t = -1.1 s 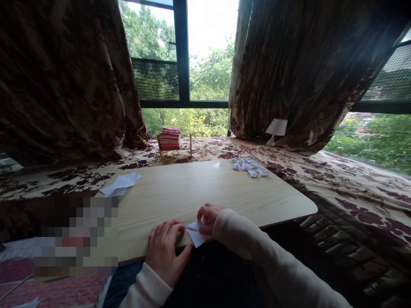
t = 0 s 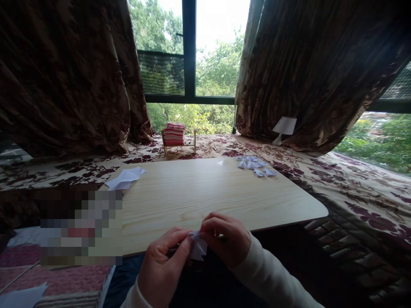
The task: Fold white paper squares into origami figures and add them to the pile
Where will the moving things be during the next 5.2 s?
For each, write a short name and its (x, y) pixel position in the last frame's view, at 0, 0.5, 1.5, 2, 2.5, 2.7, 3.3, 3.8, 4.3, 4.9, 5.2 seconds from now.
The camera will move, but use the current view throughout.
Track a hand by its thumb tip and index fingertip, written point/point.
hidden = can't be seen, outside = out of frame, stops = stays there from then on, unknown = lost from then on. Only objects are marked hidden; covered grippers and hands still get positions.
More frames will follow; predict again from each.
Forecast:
white origami paper: (198, 246) (200, 247) (195, 234) (194, 232) (194, 232) (194, 232) (193, 231) (196, 232) (196, 238) (197, 237) (199, 244)
left hand: (195, 238)/(202, 233) (198, 242)/(203, 237) (190, 224)/(191, 223) (190, 224)/(191, 222) (190, 223)/(191, 220) (190, 224)/(191, 221) (187, 224)/(188, 222) (192, 232)/(197, 233) (190, 232)/(191, 232) (193, 233)/(194, 233) (194, 234)/(197, 234)
right hand: (203, 235)/(201, 239) (205, 234)/(203, 241) (202, 235)/(199, 225) (202, 229)/(196, 223) (205, 225)/(198, 223) (204, 223)/(199, 224) (204, 226)/(199, 231) (195, 232)/(196, 230) (200, 233)/(197, 234) (199, 231)/(198, 232) (202, 222)/(199, 233)

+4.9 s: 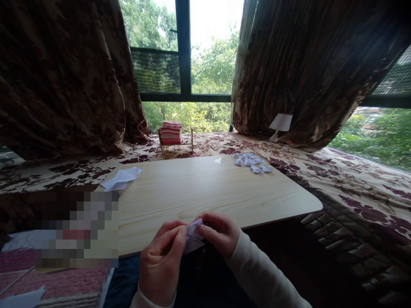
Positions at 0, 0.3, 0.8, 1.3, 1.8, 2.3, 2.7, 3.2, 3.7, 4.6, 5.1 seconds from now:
white origami paper: (193, 235) (195, 242) (199, 236) (199, 236) (196, 231) (200, 241) (198, 242) (199, 226) (200, 218) (199, 222) (199, 222)
left hand: (189, 231)/(190, 232) (190, 232)/(193, 232) (194, 228)/(196, 234) (194, 233)/(197, 243) (190, 235)/(192, 234) (193, 230)/(192, 231) (190, 227)/(192, 230) (196, 227)/(198, 228) (187, 213)/(188, 212) (197, 240)/(201, 222) (203, 239)/(201, 218)
right hand: (196, 229)/(194, 230) (197, 220)/(196, 231) (197, 214)/(203, 227) (195, 228)/(205, 237) (212, 209)/(207, 231) (202, 228)/(202, 232) (201, 223)/(202, 231) (203, 216)/(205, 224) (216, 214)/(209, 208) (206, 233)/(197, 219) (200, 218)/(199, 216)

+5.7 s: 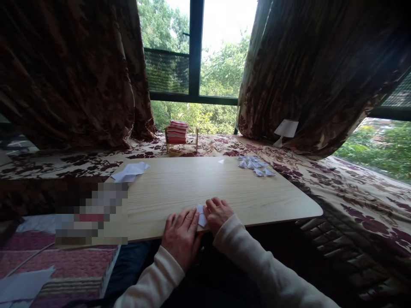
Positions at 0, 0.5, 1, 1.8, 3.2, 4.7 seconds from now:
left hand: (200, 229)/(201, 212) (197, 234)/(200, 214) (194, 233)/(198, 215) (198, 237)/(204, 222) stops
right hand: (204, 212)/(203, 209) (207, 213)/(205, 210) (216, 219)/(210, 209) (206, 214)/(207, 215) (207, 214)/(206, 218) (206, 222)/(209, 228)

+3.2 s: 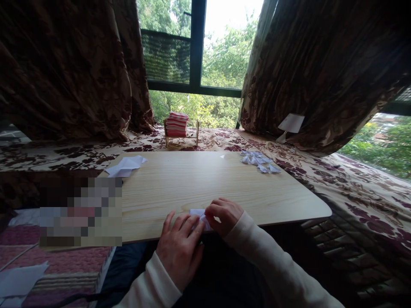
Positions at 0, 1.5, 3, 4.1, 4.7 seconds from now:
white origami paper: (201, 219) (200, 218) (201, 223) (201, 228) (208, 230)
left hand: (202, 241)/(208, 222) (200, 238)/(206, 221) (200, 239)/(207, 219) (201, 240)/(206, 222) (206, 249)/(213, 227)
right hand: (209, 215)/(208, 219) (208, 224)/(211, 231) (218, 228)/(208, 225) (208, 232)/(203, 236) (214, 228)/(211, 231)

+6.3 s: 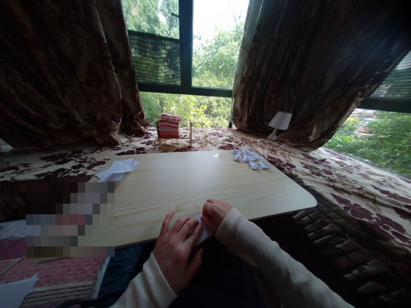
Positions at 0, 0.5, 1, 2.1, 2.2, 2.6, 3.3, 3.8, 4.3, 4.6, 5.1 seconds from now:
white origami paper: (202, 231) (201, 230) (199, 230) (202, 228) (203, 230) (203, 229) (197, 224) (195, 222) (196, 220) (197, 224) (197, 227)
left hand: (200, 248)/(206, 228) (200, 246)/(206, 227) (201, 245)/(207, 225) (202, 243)/(209, 227) (202, 243)/(208, 228) (198, 238)/(205, 229) (186, 233)/(199, 226) (190, 239)/(200, 229) (187, 237)/(200, 222) (190, 233)/(200, 224) (189, 227)/(199, 221)
right hand: (203, 217)/(204, 216) (211, 233)/(200, 221) (204, 231)/(202, 228) (207, 231)/(203, 225) (208, 231)/(204, 222) (210, 236)/(203, 226) (216, 223)/(202, 221) (211, 216)/(197, 214) (208, 228)/(201, 221) (202, 231)/(200, 219) (201, 219)/(201, 218)

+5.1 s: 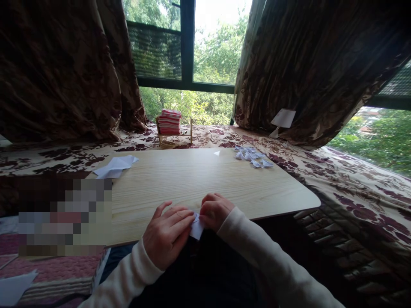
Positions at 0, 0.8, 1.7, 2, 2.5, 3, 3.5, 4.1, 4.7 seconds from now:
white origami paper: (196, 226) (197, 217) (195, 217) (195, 218) (196, 218) (196, 218) (196, 217) (198, 220) (199, 223)
left hand: (189, 226)/(199, 220) (191, 230)/(199, 219) (192, 233)/(200, 222) (192, 232)/(199, 219) (192, 232)/(198, 220) (192, 233)/(198, 220) (191, 235)/(200, 220) (192, 235)/(201, 221) (196, 242)/(202, 221)
right hand: (201, 217)/(201, 217) (204, 220)/(204, 213) (203, 218)/(201, 219) (202, 215)/(204, 220) (201, 221)/(202, 226) (200, 222)/(203, 229) (206, 227)/(200, 229) (211, 237)/(201, 226) (208, 228)/(201, 220)

